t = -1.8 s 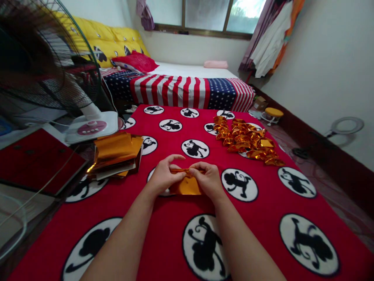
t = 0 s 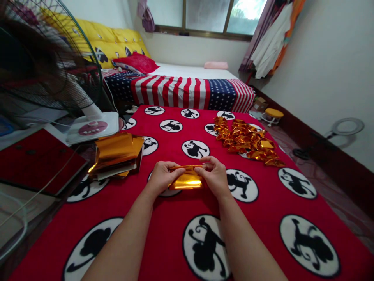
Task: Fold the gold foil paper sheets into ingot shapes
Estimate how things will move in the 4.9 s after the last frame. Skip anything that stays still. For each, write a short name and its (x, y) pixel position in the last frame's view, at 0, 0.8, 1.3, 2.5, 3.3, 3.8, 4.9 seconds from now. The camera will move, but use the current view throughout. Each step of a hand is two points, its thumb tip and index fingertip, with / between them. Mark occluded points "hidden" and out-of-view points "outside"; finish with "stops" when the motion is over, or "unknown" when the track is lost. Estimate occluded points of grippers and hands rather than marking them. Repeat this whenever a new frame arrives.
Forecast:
gold foil paper sheet: (187, 178) (187, 178) (188, 176) (188, 173) (187, 157) (187, 153) (193, 158)
left hand: (188, 170)/(186, 171) (182, 165)/(183, 170) (182, 164)/(182, 166) (177, 162)/(175, 163) (174, 157)/(173, 155) (176, 159)/(170, 155) (192, 165)/(188, 172)
right hand: (195, 168)/(200, 162) (194, 168)/(194, 167) (197, 165)/(197, 168) (202, 162)/(200, 165) (201, 162)/(199, 157) (202, 162)/(201, 157) (190, 165)/(189, 168)

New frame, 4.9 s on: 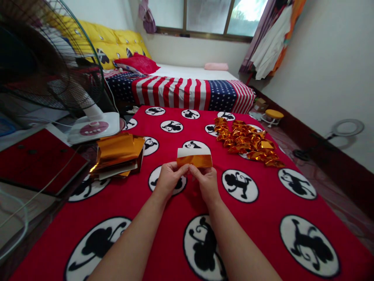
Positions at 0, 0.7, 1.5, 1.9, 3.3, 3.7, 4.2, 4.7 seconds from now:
gold foil paper sheet: (194, 158) (193, 159) (189, 163) (189, 166) stops
left hand: (193, 165)/(189, 172) (190, 165)/(186, 172) (181, 163)/(179, 174) (180, 168)/(174, 175) (186, 172)/(182, 171) (183, 174)/(182, 170) (176, 173)/(182, 170) (181, 175)/(182, 170)
right hand: (191, 165)/(190, 168) (203, 162)/(200, 176) (203, 161)/(202, 167) (201, 166)/(202, 171) (194, 172)/(195, 171) (193, 174)/(194, 171) (203, 176)/(197, 171) (196, 175)/(197, 171)

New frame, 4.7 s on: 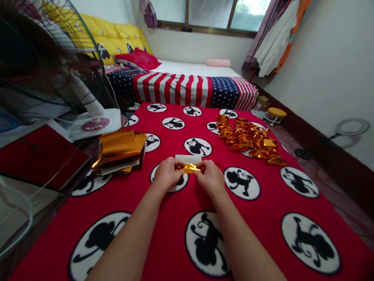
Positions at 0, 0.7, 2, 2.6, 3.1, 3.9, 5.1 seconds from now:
gold foil paper sheet: (189, 165) (188, 165) (189, 175) stops
left hand: (182, 172)/(184, 167) (168, 174)/(182, 166) (179, 169)/(176, 169) (189, 167)/(184, 169) (182, 165)/(180, 165) (184, 168)/(181, 165) (172, 157)/(171, 162)
right hand: (198, 172)/(198, 168) (206, 177)/(198, 169) (201, 168)/(204, 169) (194, 165)/(198, 169) (203, 167)/(202, 166) (204, 171)/(203, 165) (206, 163)/(203, 164)

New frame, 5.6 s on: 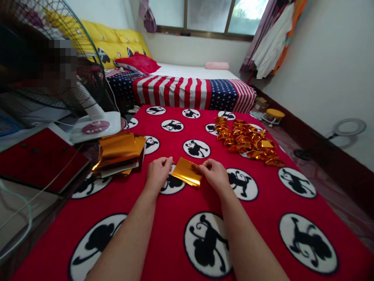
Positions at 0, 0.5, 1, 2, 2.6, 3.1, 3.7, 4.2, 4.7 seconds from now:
gold foil paper sheet: (188, 172) (195, 151) (182, 154) (185, 173) (187, 171) (187, 170) (189, 173) (189, 165) (190, 164)
left hand: (172, 158)/(173, 165) (180, 157)/(181, 165) (184, 159)/(186, 164) (181, 167)/(179, 174) (184, 161)/(187, 158) (184, 161)/(185, 163) (182, 164)/(185, 163) (177, 172)/(185, 158) (180, 172)/(184, 158)
right hand: (201, 166)/(203, 170) (207, 159)/(208, 155) (190, 168)/(185, 170) (193, 168)/(194, 153) (197, 162)/(195, 159) (198, 161)/(196, 162) (203, 165)/(198, 162) (198, 168)/(198, 160) (199, 166)/(197, 160)

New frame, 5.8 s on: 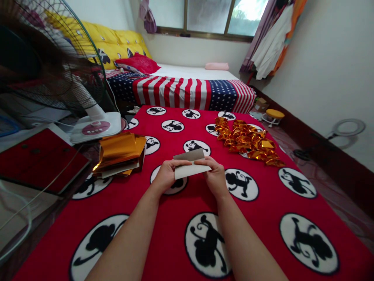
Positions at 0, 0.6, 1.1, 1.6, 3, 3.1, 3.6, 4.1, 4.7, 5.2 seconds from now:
left hand: (190, 174)/(192, 165) (188, 165)/(188, 161) (188, 164)/(186, 161) (187, 164)/(182, 156) (185, 164)/(179, 161) (184, 164)/(178, 158) (184, 164)/(175, 154) (185, 163)/(175, 154) (180, 164)/(174, 153) (179, 164)/(174, 154)
right hand: (197, 166)/(195, 163) (198, 163)/(195, 163) (195, 166)/(196, 164) (195, 164)/(197, 165) (196, 165)/(203, 163) (196, 165)/(204, 160) (197, 164)/(200, 161) (197, 166)/(201, 161) stops

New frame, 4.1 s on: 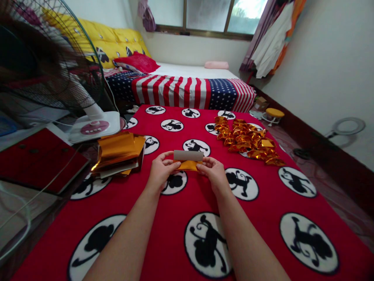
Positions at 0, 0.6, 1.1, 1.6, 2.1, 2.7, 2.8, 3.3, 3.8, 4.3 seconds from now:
left hand: (184, 163)/(175, 153) (179, 163)/(174, 153) (179, 163)/(173, 153) (177, 163)/(173, 153) (176, 165)/(174, 155) (174, 166)/(175, 161) (174, 166)/(177, 166) (175, 166)/(175, 165) stops
right hand: (196, 165)/(201, 160) (200, 164)/(204, 160) (199, 164)/(203, 160) (199, 164)/(203, 160) (201, 167)/(202, 163) (202, 168)/(203, 162) (201, 168)/(201, 165) (200, 169)/(200, 169) stops

